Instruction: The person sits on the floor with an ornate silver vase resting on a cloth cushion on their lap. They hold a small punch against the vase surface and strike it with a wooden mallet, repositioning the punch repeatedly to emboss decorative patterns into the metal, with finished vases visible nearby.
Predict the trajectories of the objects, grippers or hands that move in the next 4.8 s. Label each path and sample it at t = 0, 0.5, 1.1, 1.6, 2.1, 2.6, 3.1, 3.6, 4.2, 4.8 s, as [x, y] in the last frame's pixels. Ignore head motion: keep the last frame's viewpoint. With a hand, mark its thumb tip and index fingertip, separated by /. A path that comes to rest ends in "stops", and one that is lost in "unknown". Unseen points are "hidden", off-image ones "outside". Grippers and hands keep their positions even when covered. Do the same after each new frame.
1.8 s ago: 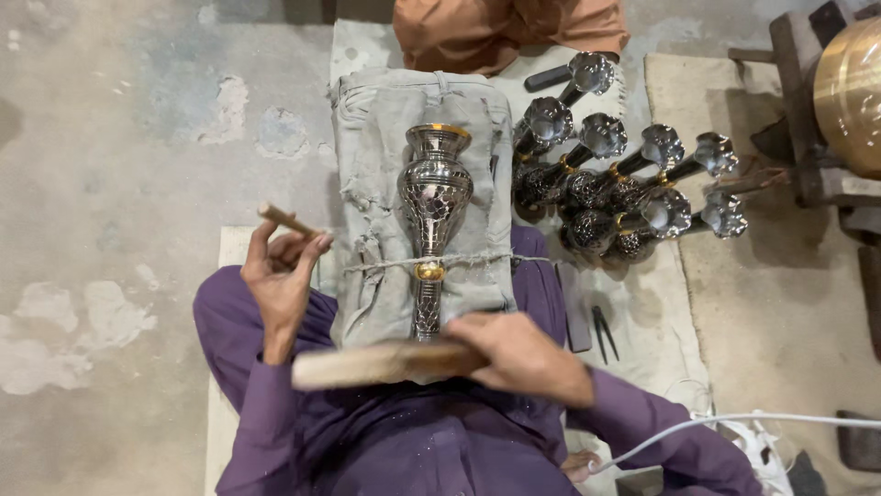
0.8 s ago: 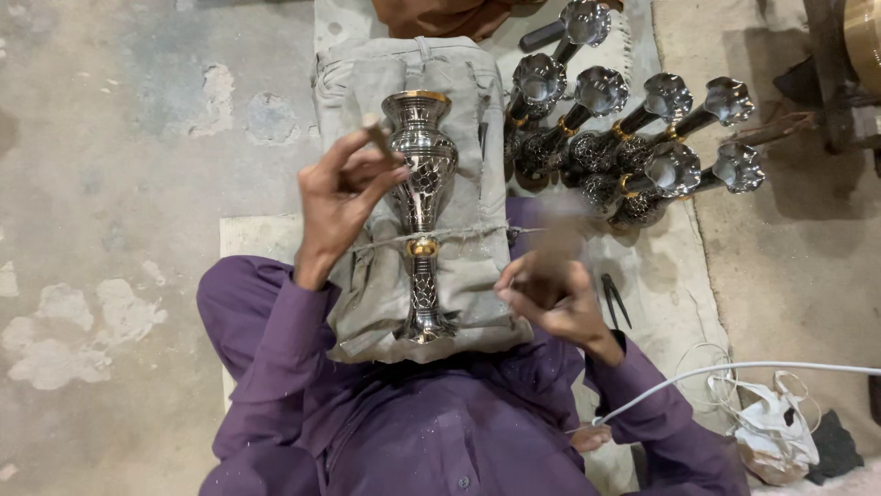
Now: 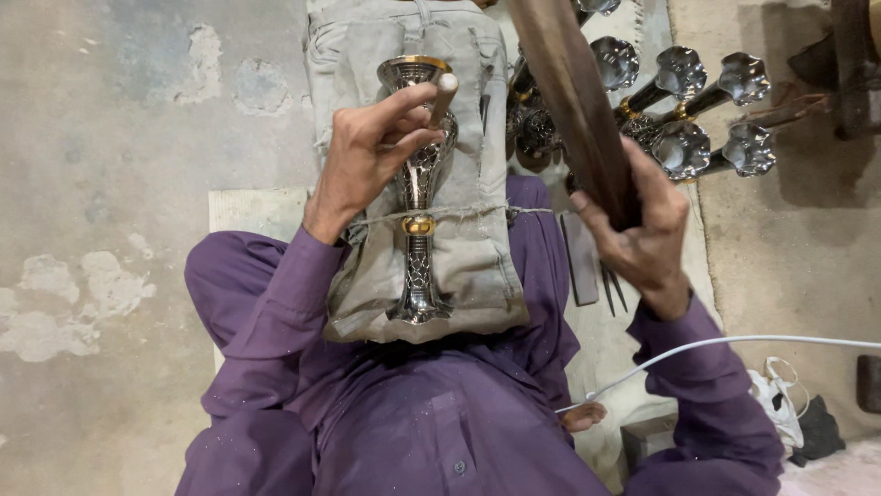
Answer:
flat wooden mallet stick: [578, 103] [553, 81] [589, 90] [568, 75] [538, 81] [506, 96] [565, 95] [563, 115] [571, 93] [616, 85]
small metal punch: [440, 105] [455, 102] [452, 110] [447, 108] [414, 112] [414, 128] [427, 115] [435, 107] [445, 98] [447, 104]
left hand: [432, 133]/[434, 84] [440, 135]/[445, 85] [438, 137]/[446, 88] [439, 137]/[438, 93] [428, 135]/[403, 91] [421, 138]/[406, 109] [429, 139]/[419, 92] [424, 142]/[414, 120] [440, 132]/[439, 84] [440, 137]/[440, 88]
right hand: [578, 189]/[614, 137] [622, 150]/[640, 88] [620, 158]/[640, 88] [618, 124]/[614, 73] [619, 125]/[593, 55] [597, 91]/[556, 51] [657, 97]/[616, 60] [599, 105]/[579, 70] [604, 140]/[604, 77] [629, 140]/[648, 79]

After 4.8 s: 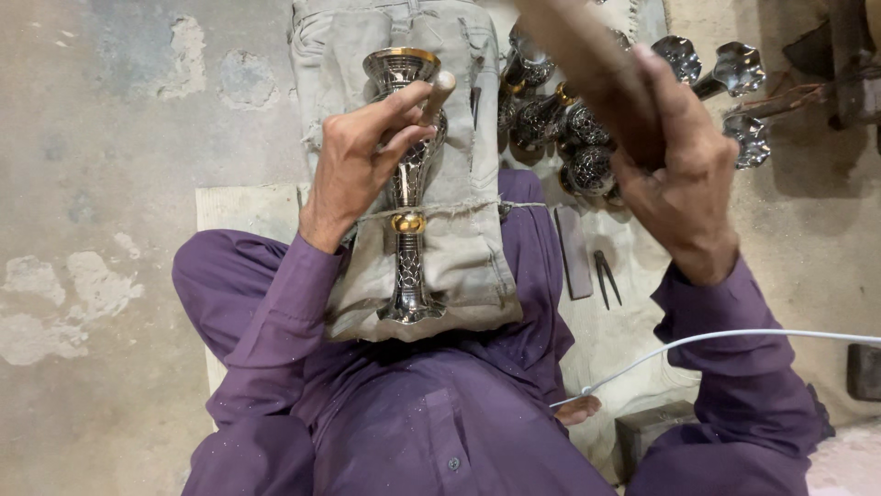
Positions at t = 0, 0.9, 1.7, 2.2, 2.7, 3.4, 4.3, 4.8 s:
flat wooden mallet stick: [608, 77] [563, 97] [561, 106] [567, 112] [574, 111] [662, 64] [598, 80] [582, 112]
small metal punch: [436, 98] [425, 103] [434, 104] [438, 106] [442, 104] [452, 101] stops
right hand: [623, 133]/[641, 71] [622, 122]/[635, 64] [623, 131]/[631, 81] [611, 127]/[621, 79] [619, 128]/[617, 81] [636, 117]/[653, 65] [647, 115]/[650, 66] [626, 120]/[632, 77]

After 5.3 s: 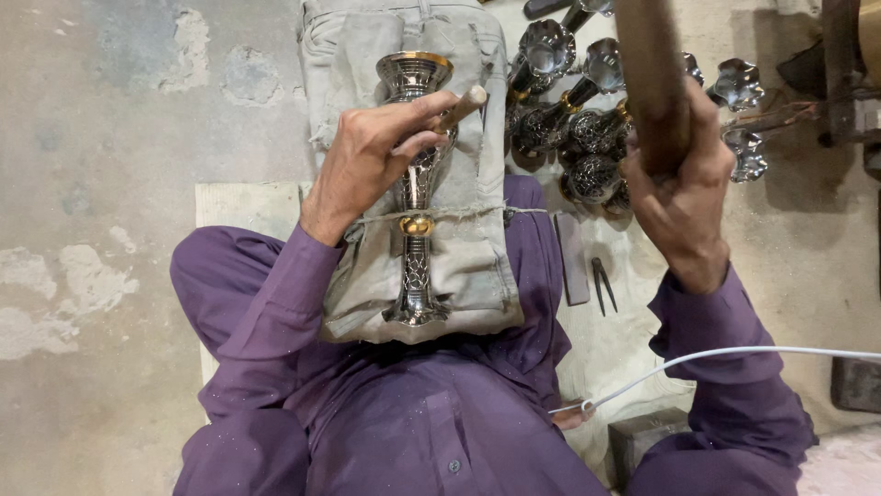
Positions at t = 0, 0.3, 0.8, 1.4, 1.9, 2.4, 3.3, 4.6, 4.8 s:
flat wooden mallet stick: [654, 76] [643, 82] [628, 91] [609, 117] [592, 130] [623, 214] [521, 94] [591, 47] [556, 61]
right hand: [643, 134]/[656, 89] [637, 136]/[655, 94] [647, 134]/[663, 92] [638, 142]/[646, 102] [646, 159]/[650, 111] [489, 275]/[496, 258] [587, 157]/[605, 117] [583, 117]/[610, 79] [599, 122]/[614, 74]

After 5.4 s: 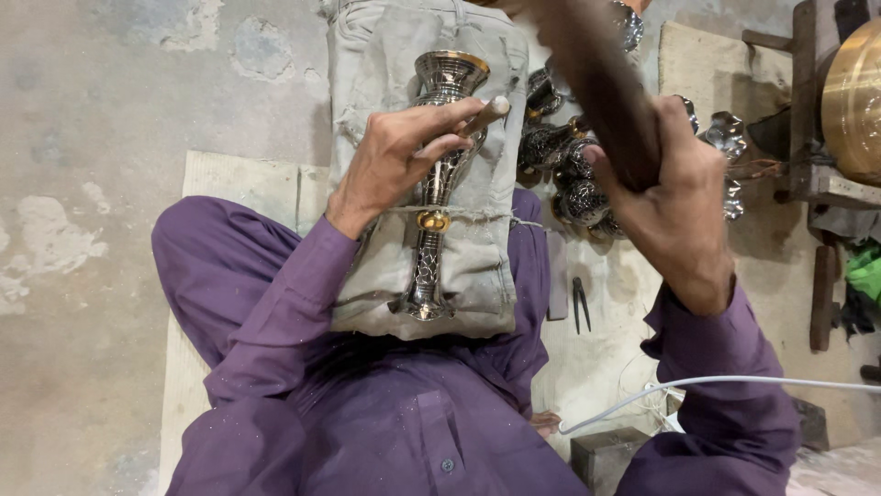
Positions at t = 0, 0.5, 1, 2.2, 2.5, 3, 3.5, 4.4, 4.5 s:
flat wooden mallet stick: [603, 85] [578, 96] [580, 101] [594, 86] [563, 99] [603, 96] [578, 115] [553, 67] [561, 118]
small metal punch: [483, 117] [486, 122] [488, 124] [478, 121] [480, 120] [483, 122] [481, 121] [443, 123] [444, 136]
left hand: [466, 143]/[479, 99] [464, 146]/[480, 104] [467, 148]/[485, 104] [462, 146]/[471, 104] [463, 147]/[473, 104] [464, 145]/[478, 105] [459, 144]/[474, 105] [448, 146]/[438, 103] [446, 147]/[439, 112]
right hand: [601, 146]/[627, 113] [594, 159]/[621, 122] [599, 173]/[628, 133] [611, 144]/[626, 94] [609, 146]/[619, 95] [618, 154]/[633, 112] [626, 171]/[633, 118] [630, 125]/[630, 63] [629, 120]/[609, 67]

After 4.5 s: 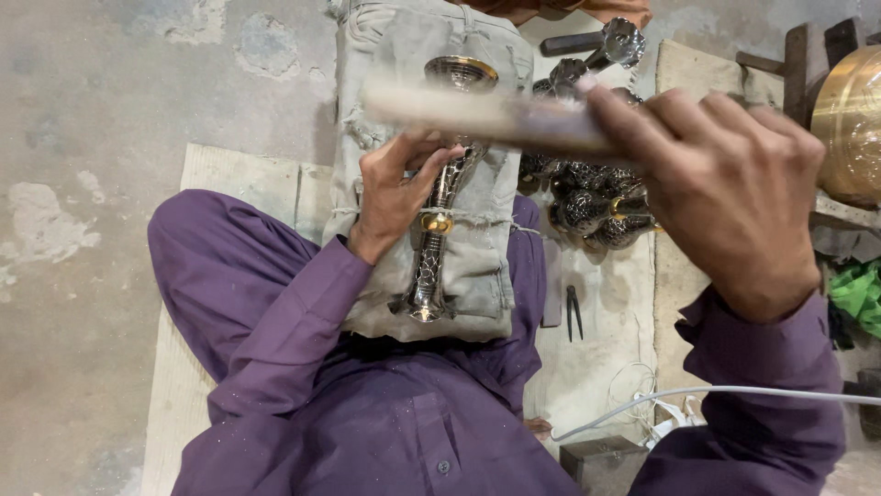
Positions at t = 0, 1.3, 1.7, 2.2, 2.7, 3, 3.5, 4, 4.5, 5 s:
flat wooden mallet stick: [564, 127] [546, 112] [537, 68] [538, 103] [565, 124] [565, 115] [539, 87] [535, 44] [515, 94] [581, 237]
small metal punch: [447, 139] [447, 135] [445, 127] [443, 129] [445, 135] [444, 132] [445, 124] [445, 122] [380, 125] [394, 132]
left hand: [449, 151]/[443, 116] [450, 150]/[442, 114] [448, 152]/[438, 112] [446, 153]/[438, 111] [446, 152]/[437, 113] [446, 151]/[436, 113] [444, 152]/[436, 110] [441, 151]/[434, 109] [405, 136]/[397, 119] [406, 170]/[390, 118]
right hand: [631, 131]/[615, 79] [621, 119]/[601, 74] [617, 116]/[598, 57] [617, 115]/[602, 66] [611, 128]/[590, 80] [612, 124]/[589, 77] [612, 125]/[602, 68] [597, 109]/[586, 72] [594, 138]/[576, 89] [473, 282]/[491, 272]

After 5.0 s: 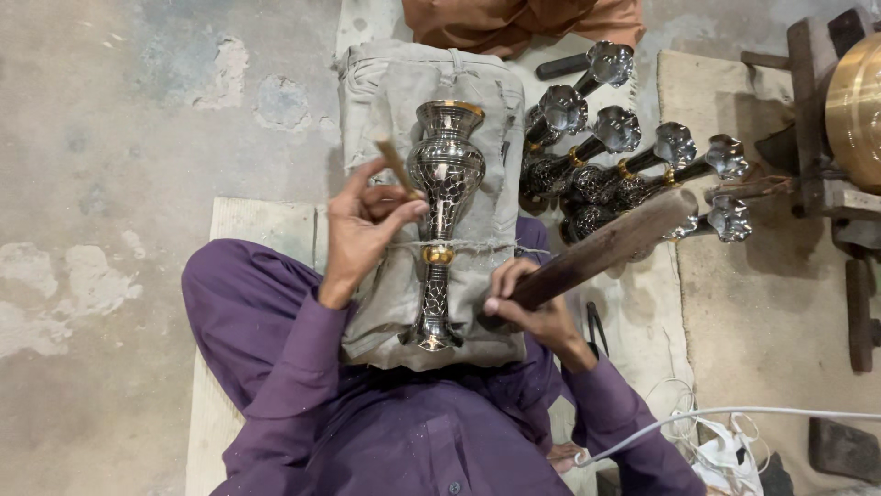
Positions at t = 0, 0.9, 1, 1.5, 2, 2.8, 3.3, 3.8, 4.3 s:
flat wooden mallet stick: [592, 254] [505, 132] [489, 128] [504, 148] [501, 134] [525, 154] [476, 90] [496, 119] [535, 150]
small metal punch: [399, 169] [427, 168] [426, 168] [428, 174] [427, 171] [431, 180] [425, 174] stops
left hand: [413, 204]/[395, 158] [440, 202]/[420, 159] [440, 200]/[417, 158] [435, 202]/[416, 163] stops
right hand: [488, 306]/[505, 295] [582, 182]/[566, 112] [579, 171]/[554, 108] [558, 164]/[525, 114] [577, 156]/[544, 98] [579, 165]/[535, 118] [559, 158]/[545, 78] [585, 154]/[562, 88] [583, 150]/[541, 111]

